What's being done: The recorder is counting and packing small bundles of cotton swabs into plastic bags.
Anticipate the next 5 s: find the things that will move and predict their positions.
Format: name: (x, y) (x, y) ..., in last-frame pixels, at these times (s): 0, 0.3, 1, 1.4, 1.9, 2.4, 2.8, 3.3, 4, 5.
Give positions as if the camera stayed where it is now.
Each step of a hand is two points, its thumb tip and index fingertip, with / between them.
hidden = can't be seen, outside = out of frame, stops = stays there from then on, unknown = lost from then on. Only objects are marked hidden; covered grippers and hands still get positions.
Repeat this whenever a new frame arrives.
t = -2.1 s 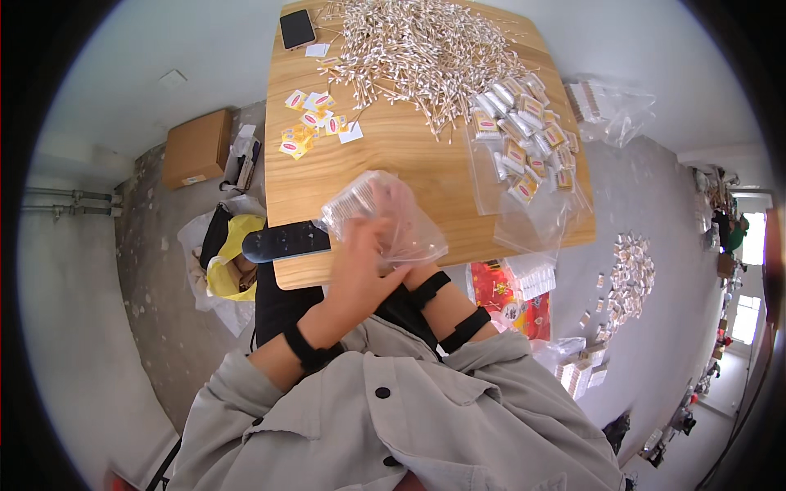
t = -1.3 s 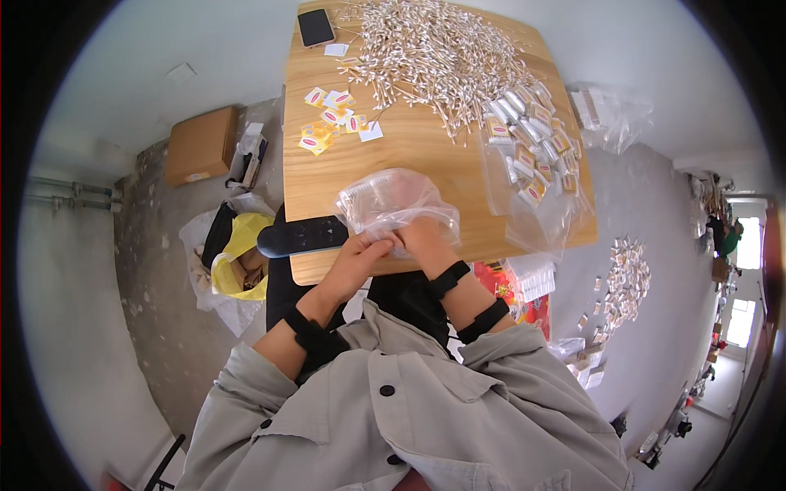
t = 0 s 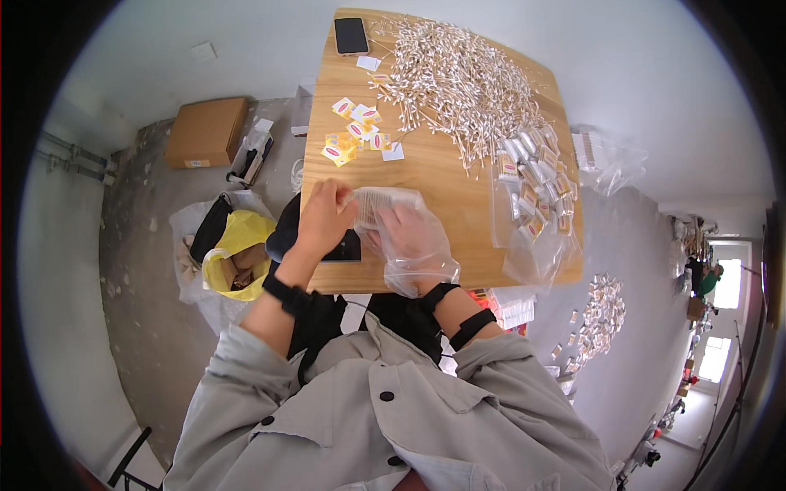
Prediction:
clear zip bag: (408, 236) (407, 237) (409, 245) (406, 244) (406, 243) (419, 255) (416, 256) (410, 238) (397, 223) (381, 229)
stack of cotton swab packets: (378, 206) (390, 202) (399, 206) (391, 207) (390, 202) (403, 203) (401, 211) (395, 189) (363, 186) (364, 198)
left hand: (354, 210)/(349, 201) (385, 212)/(369, 190) (387, 227)/(396, 192) (384, 232)/(371, 190) (395, 228)/(385, 184) (407, 220)/(398, 184) (404, 227)/(398, 195) (402, 205)/(389, 174) (399, 286)/(392, 252) (379, 299)/(377, 290)
right hand: (376, 232)/(384, 217) (386, 248)/(385, 228) (397, 238)/(400, 224) (388, 229)/(399, 217) (387, 232)/(399, 213) (392, 266)/(432, 224) (383, 251)/(395, 231) (382, 216)/(397, 200) (367, 219)/(382, 198) (385, 257)/(401, 230)

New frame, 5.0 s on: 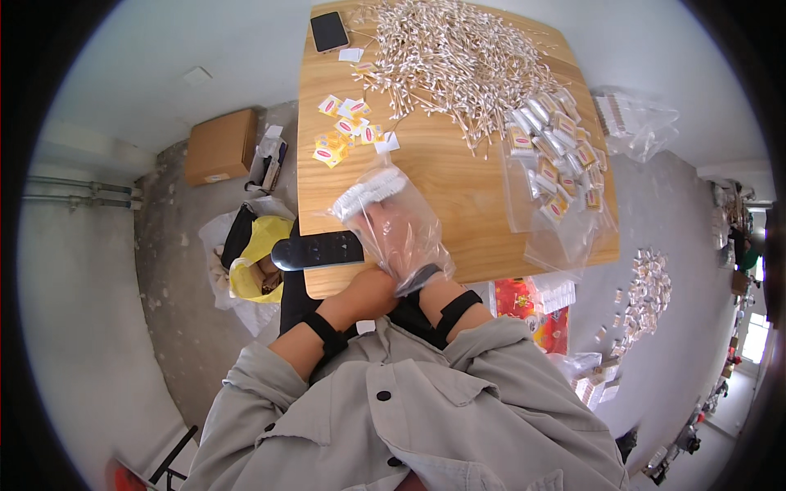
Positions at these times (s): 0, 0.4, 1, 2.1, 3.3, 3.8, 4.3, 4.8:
clear zip bag: (393, 223) (406, 223) (424, 210) (402, 202) (408, 207) (427, 233) (421, 223) (415, 187)
stack of cotton swab packets: (370, 194) (383, 190) (387, 178) (383, 181) (378, 164) (397, 204) (406, 240) (391, 212)
left hand: (396, 296)/(395, 287) (361, 247)/(354, 246) (381, 191)/(371, 173) (371, 185)/(364, 168) (380, 185)/(385, 167) (403, 194)/(404, 180) (407, 250)/(385, 198) (390, 147)/(364, 118)
right hand: (397, 254)/(413, 224) (380, 218)/(399, 189) (396, 207)/(416, 175) (397, 225)/(415, 186) (398, 178)/(407, 162) (405, 219)/(405, 182) (412, 201)/(411, 197) (403, 208)/(402, 203)

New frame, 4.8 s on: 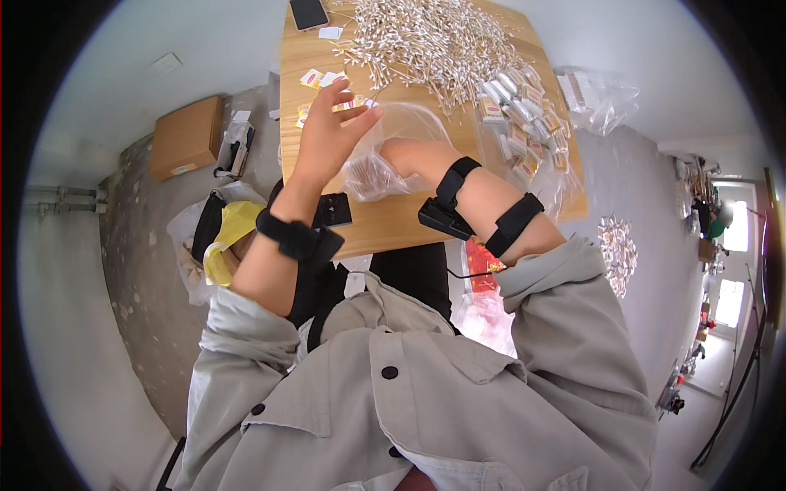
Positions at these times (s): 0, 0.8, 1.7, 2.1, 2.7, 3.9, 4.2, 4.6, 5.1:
stack of cotton swab packets: (371, 176) (374, 172) (392, 156) stops
stack of cotton swab packets: hidden hidden (526, 173) (526, 165) (506, 139) (465, 184) (461, 175) (456, 172) (471, 145)
left hand: (378, 107)/(349, 85) (408, 187)/(413, 191) (379, 220)/(383, 208) (349, 226)/(350, 209) (385, 236)/(385, 214) (376, 244)/(376, 222) (381, 244)/(380, 222) (364, 233)/(363, 212) (368, 146)/(317, 138)
right hand: (380, 173)/(377, 169) (379, 174)/(371, 168) (524, 167)/(541, 174) (534, 150)/(528, 152) (497, 139)/(508, 140) (483, 194)/(499, 177) (452, 177)/(501, 176) (454, 189)/(472, 160) (496, 135)/(485, 117)

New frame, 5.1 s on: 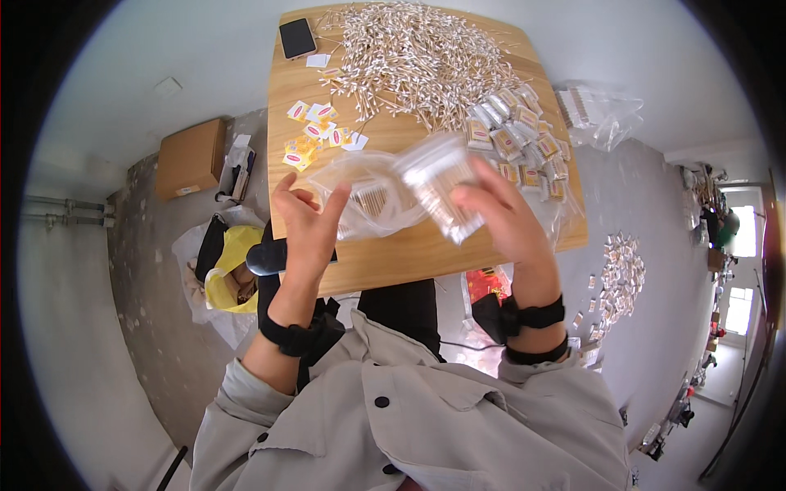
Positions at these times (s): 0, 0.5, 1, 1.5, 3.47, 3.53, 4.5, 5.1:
clear zip bag: (366, 194) (373, 218) (378, 213) (363, 213) stops
stack of cotton swab packets: (442, 188) (374, 223) (357, 220) (343, 217) (340, 219) (341, 218) (347, 216) (341, 215)
stack of cotton swab packets: hidden hidden hidden hidden (509, 174) (510, 173) (488, 180) (442, 215)
left hand: (343, 188)/(297, 178) (357, 220)/(347, 206) (366, 221)/(360, 207) (323, 209)/(316, 195) (303, 218)/(294, 203) (303, 218)/(294, 203) (316, 227)/(299, 207) (317, 233)/(303, 212)
right hand: (470, 176)/(461, 153) (372, 217)/(383, 219) (345, 208)/(341, 209) (339, 217)/(346, 208) (527, 174)/(526, 162) (526, 175)/(527, 161) (492, 193)/(496, 161) (442, 226)/(453, 197)

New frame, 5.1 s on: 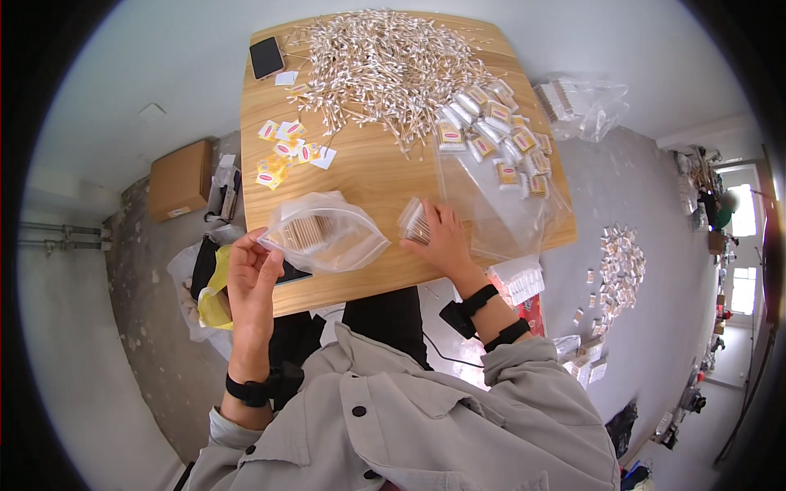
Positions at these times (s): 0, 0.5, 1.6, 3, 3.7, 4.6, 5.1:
clear zip bag: (325, 233) (324, 231) (338, 219) (363, 210) (352, 209) (346, 220) (351, 229)
stack of cotton swab packets: (416, 222) (420, 237) (349, 219) (354, 218) hidden hidden hidden
left hand: (278, 251)/(266, 232) (299, 251)/(267, 228) (319, 253)/(305, 233) (329, 228)/(305, 188) (360, 236)/(368, 237) (354, 267)/(361, 273) (313, 190)/(308, 186)
right hand: (417, 233)/(426, 203) (422, 256)/(427, 214) (338, 198)/(339, 201) (346, 200)/(344, 192) (352, 202)/(352, 178) (354, 226)/(360, 220) (335, 236)/(338, 227)

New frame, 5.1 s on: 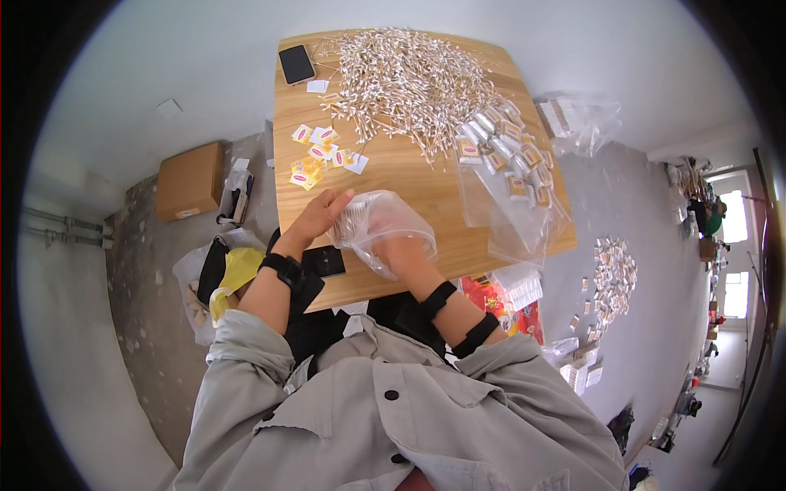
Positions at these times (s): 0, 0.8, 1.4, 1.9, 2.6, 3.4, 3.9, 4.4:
clear zip bag: (383, 230) (395, 244) (390, 238) (391, 241) (394, 244) (400, 248) (380, 239) (375, 235)
left hand: (351, 191)/(340, 189) (387, 244)/(369, 189) (377, 226)/(372, 187) (374, 232)/(373, 193) (372, 226)/(373, 193) (377, 227)/(376, 195) (412, 251)/(409, 240) (420, 253)/(421, 248)
right hand: (370, 235)/(373, 228) (376, 242)/(374, 231) (377, 219)/(368, 207) (375, 235)/(378, 219) (424, 256)/(436, 242) (399, 249)/(389, 242) (366, 223)/(365, 209) (387, 248)/(382, 236)

